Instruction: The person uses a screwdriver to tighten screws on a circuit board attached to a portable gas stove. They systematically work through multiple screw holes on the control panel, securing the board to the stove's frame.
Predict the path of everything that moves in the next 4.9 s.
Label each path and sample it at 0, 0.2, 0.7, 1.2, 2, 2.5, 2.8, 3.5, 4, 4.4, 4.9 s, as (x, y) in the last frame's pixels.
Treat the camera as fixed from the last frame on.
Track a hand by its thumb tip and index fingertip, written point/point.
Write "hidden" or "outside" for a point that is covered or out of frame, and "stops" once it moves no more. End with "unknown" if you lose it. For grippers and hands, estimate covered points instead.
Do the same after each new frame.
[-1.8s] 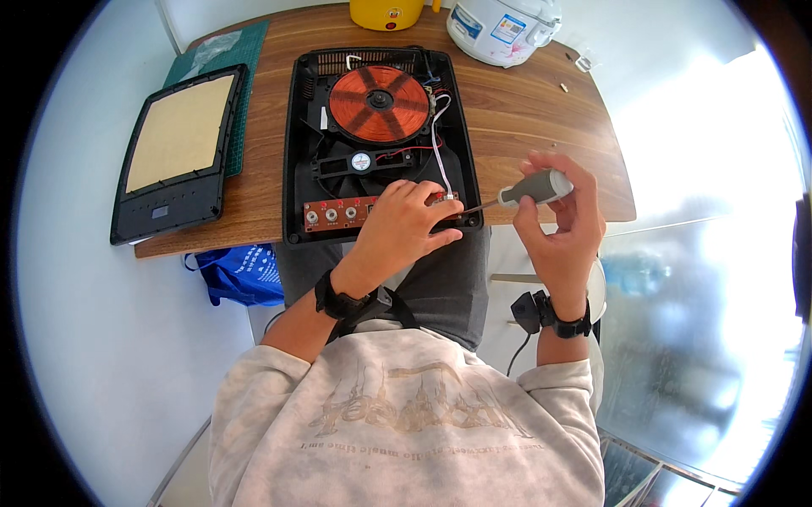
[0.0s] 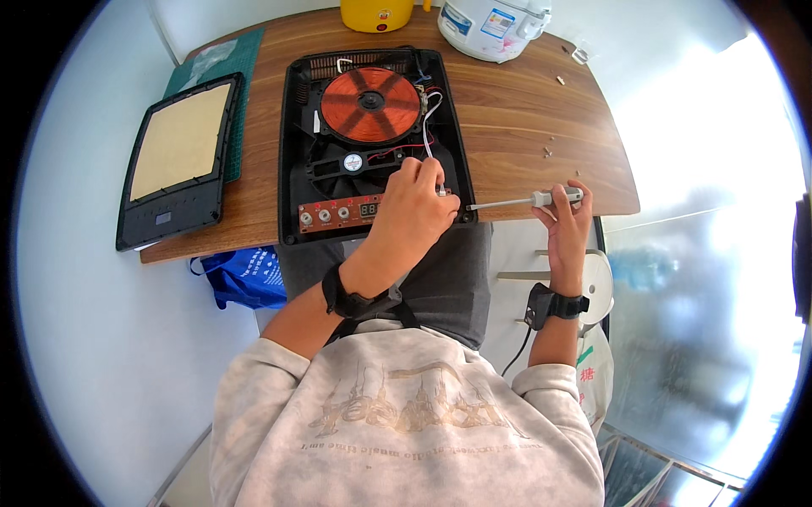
grey-handled screwdriver: (543, 198) (543, 201) (548, 199) (552, 200) (521, 182) (534, 187) (529, 190) (535, 195) (507, 183) (496, 186) (562, 188)
red control circuit board: (363, 210) (364, 210) (363, 209) (357, 208) (338, 212) (336, 212) (425, 202) (412, 170) (411, 179) (411, 182) (422, 192)
left hand: (450, 212)/(448, 209) (450, 209)/(447, 206) (453, 209)/(447, 201) (451, 215)/(458, 199) (429, 196)/(438, 180) (427, 206)/(439, 187) (411, 212)/(431, 191) (412, 191)/(421, 155) (411, 197)/(419, 161) (411, 198)/(419, 163) (415, 207)/(426, 177)
right hand: (558, 187)/(566, 180) (559, 190)/(568, 182) (566, 187)/(574, 178) (570, 189)/(582, 180) (513, 173)/(544, 157) (523, 178)/(562, 158) (515, 181)/(555, 160) (520, 187)/(562, 164) (476, 190)/(509, 154) (471, 196)/(499, 160) (546, 192)/(604, 173)

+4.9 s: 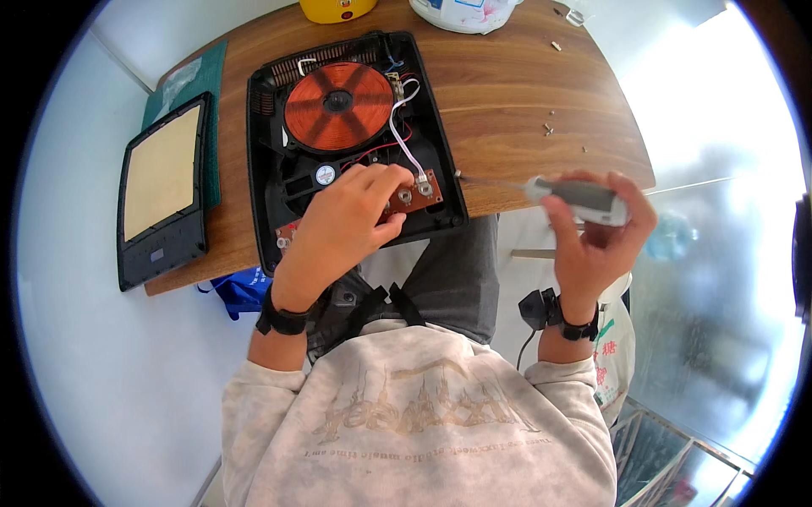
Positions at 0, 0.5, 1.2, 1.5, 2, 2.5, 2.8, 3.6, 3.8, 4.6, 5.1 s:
grey-handled screwdriver: (558, 194) (552, 119) (525, 114) (525, 119) (530, 142) (503, 180) (435, 173) (579, 183) (488, 198) (494, 191) (429, 232)
red control circuit board: (406, 196) (311, 234) (327, 228) (327, 227) (328, 223) (363, 216) (366, 217) (374, 209) (377, 208) (393, 198) (394, 198)
black stove base with copper coil: (346, 147) (346, 147) (346, 147) (346, 147) (346, 147) (346, 147) (346, 147) (342, 145) (343, 144) (324, 154) (223, 213)
left hand: (397, 218)/(404, 184) (399, 228)/(410, 202) (403, 228)/(414, 200) (404, 226)/(414, 198) (408, 225)/(413, 196) (284, 251)/(265, 223) (321, 266)/(290, 227) (330, 259)/(303, 220) (330, 257)/(298, 217) (349, 250)/(316, 209) (334, 237)/(317, 207)
right hand: (539, 200)/(611, 172) (548, 118)/(576, 126) (524, 121)/(530, 106) (524, 125)/(536, 109) (529, 151)/(557, 128) (514, 179)/(542, 155) (434, 175)/(467, 132) (551, 172)/(556, 157) (477, 203)/(462, 180) (479, 190)/(470, 163) (449, 146)/(442, 145)

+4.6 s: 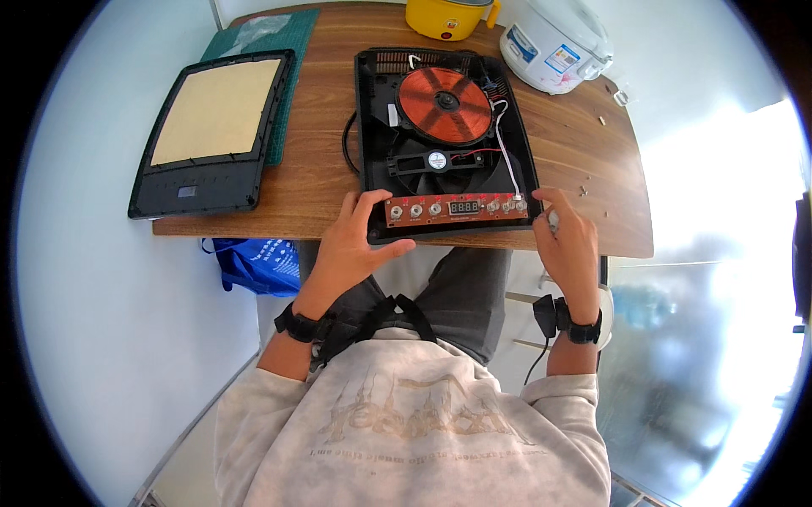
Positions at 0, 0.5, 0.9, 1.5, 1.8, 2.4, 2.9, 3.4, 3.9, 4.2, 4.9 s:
grey-handled screwdriver: (553, 222) (563, 224) (449, 165) (429, 156) (430, 156) (419, 162) (420, 150) (409, 144) (412, 143) (396, 137) (396, 142)
black stove base with copper coil: (448, 143) (380, 145) stops
left hand: (409, 244)/(383, 196) (402, 226)/(388, 194) (393, 218)/(389, 195) (395, 218)/(388, 194) stops
right hand: (541, 218)/(539, 195) (597, 170)/(593, 168) (422, 126)/(461, 121) (408, 117)/(442, 115) (414, 117)/(444, 117) (413, 126)/(443, 123) (411, 120)/(428, 105) (399, 136)/(410, 114) (405, 146)/(410, 105) (376, 159)/(389, 109) (391, 140)/(381, 89)

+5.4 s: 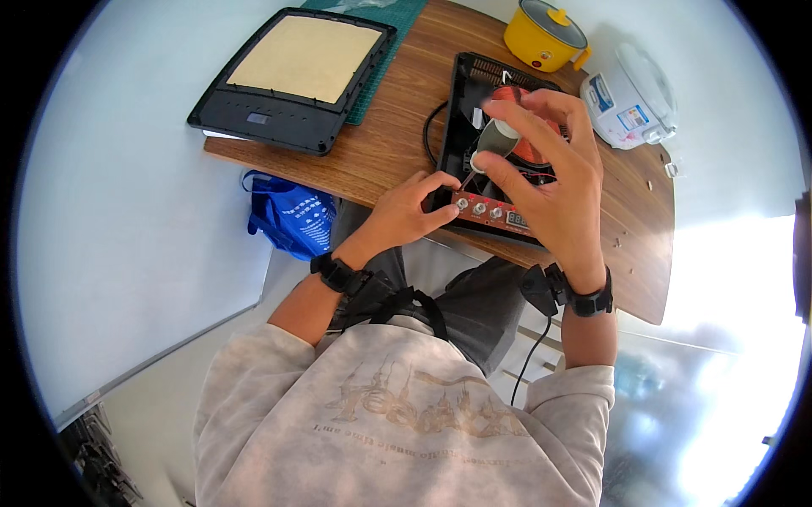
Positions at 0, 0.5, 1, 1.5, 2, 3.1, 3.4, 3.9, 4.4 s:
grey-handled screwdriver: (490, 147) (497, 143) (519, 145) (520, 152) (521, 160) (503, 150) (505, 155) (526, 174) (518, 160)
right hand: (496, 151)/(494, 109) (514, 142)/(520, 103) (508, 147)/(542, 108) (510, 147)/(550, 112) (518, 147)/(561, 132) (496, 159)/(520, 113) (505, 168)/(517, 118) (537, 178)/(559, 136) (524, 169)/(555, 137)

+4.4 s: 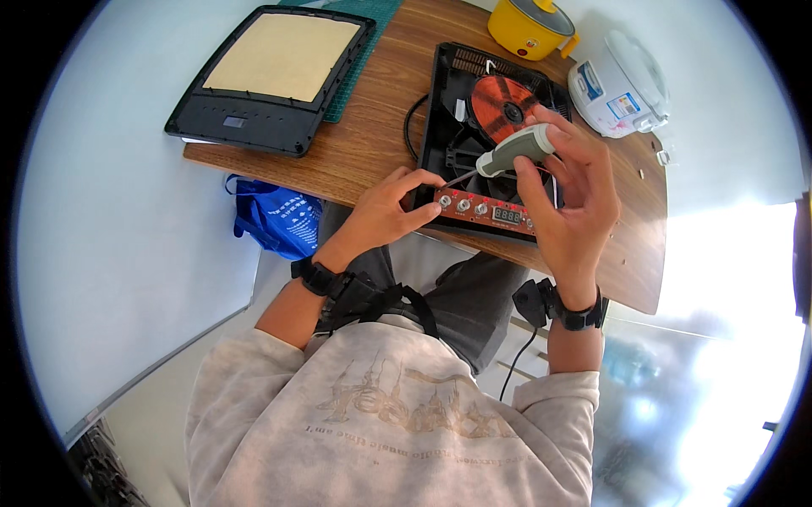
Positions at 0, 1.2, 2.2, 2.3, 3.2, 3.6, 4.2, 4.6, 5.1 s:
grey-handled screwdriver: (502, 156) (480, 138) (511, 169) (513, 169) (499, 186) (500, 167) (509, 161) (504, 160) (487, 145)
right hand: (510, 165)/(542, 130) (482, 142)/(506, 120) (498, 174)/(521, 147) (500, 174)/(524, 147) (490, 194)/(507, 174) (494, 169)/(502, 139) (507, 163)/(525, 139) (489, 160)/(514, 136) (473, 147)/(487, 110)

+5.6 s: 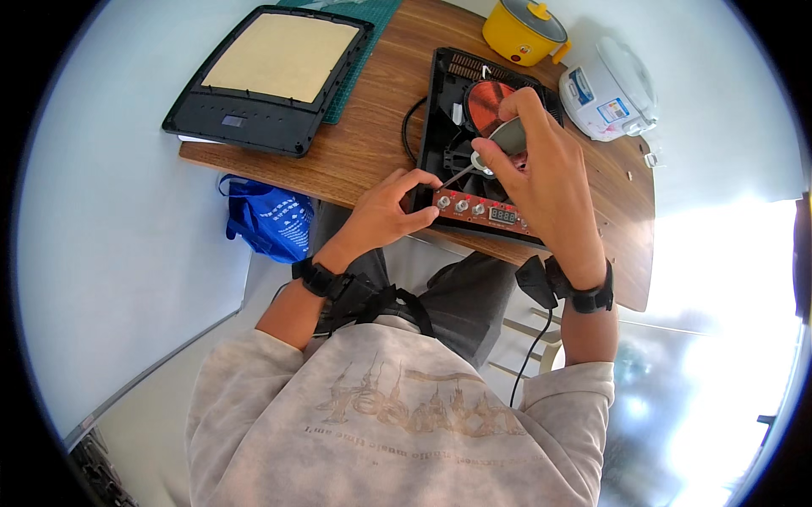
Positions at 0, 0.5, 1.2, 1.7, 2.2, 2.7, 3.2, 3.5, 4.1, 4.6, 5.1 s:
grey-handled screwdriver: (495, 147) (469, 145) (516, 200) (523, 186) (516, 202) (515, 210) (515, 212) (515, 213) (513, 214) (503, 202) (484, 174)
right hand: (483, 145)/(509, 116) (457, 148)/(471, 115) (511, 207)/(520, 205) (516, 194)/(516, 181) (515, 193)/(516, 204) (515, 200)/(513, 214) (514, 198)/(512, 213) (512, 199)/(511, 214) (512, 203)/(513, 217) (511, 201)/(516, 210) (516, 175)/(500, 169)

